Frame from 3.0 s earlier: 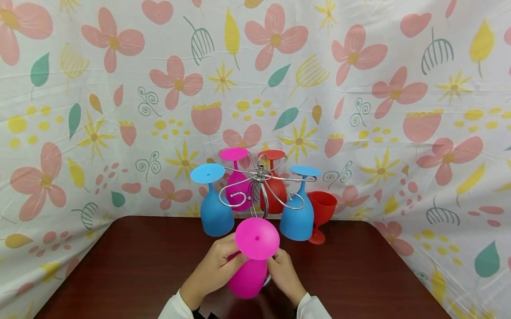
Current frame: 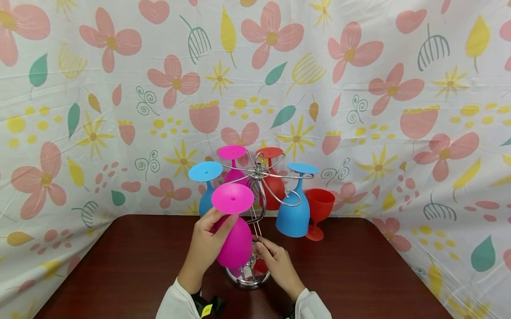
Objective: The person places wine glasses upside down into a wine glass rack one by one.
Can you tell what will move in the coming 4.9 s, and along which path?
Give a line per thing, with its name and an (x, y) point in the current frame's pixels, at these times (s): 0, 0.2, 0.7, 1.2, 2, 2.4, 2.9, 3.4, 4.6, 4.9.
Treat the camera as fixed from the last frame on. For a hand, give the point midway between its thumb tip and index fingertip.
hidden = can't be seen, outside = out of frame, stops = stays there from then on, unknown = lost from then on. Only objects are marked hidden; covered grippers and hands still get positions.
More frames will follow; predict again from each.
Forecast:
red plastic wine glass: (319, 211) (319, 211) (319, 211) (319, 211) (319, 211) (319, 211) (319, 211) (318, 212) (327, 228) (330, 237)
left hand: (244, 213) (240, 216) (232, 229) (247, 259) (249, 272) stops
right hand: (261, 240) (261, 240) (262, 240) (261, 241) (266, 245) (315, 234) (329, 196) (323, 196) (333, 205) (342, 210)

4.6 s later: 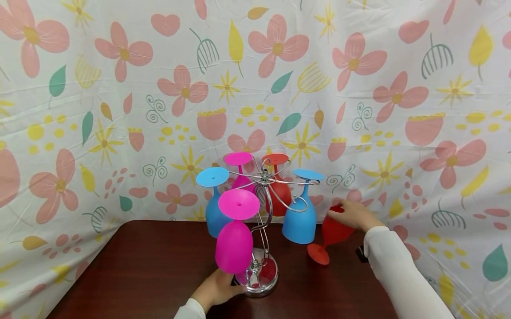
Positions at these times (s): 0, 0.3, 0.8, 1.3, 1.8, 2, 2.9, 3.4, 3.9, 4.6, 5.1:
red plastic wine glass: (334, 233) (337, 242) (323, 262) (314, 274) (305, 281) (300, 285) (289, 289) (284, 288) (282, 291) (295, 283) (313, 265)
left hand: (254, 280) (254, 282) (255, 279) (282, 296) (293, 278) (292, 276) (294, 269) (292, 266) (293, 272) (296, 274) (278, 278)
right hand: (339, 210) (348, 216) (345, 236) (335, 253) (319, 268) (314, 272) (303, 271) (295, 281) (292, 282) (307, 271) (325, 248)

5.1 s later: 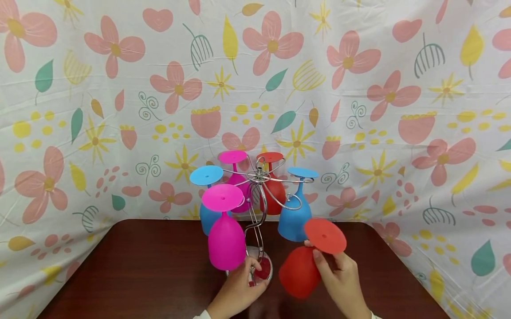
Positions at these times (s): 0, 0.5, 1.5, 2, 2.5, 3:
red plastic wine glass: (307, 262) (310, 238) (283, 239) (288, 239) (283, 236) hidden
left hand: (273, 276) (257, 269) stops
right hand: (319, 246) (323, 217) (287, 215) (298, 217) (296, 217) unknown

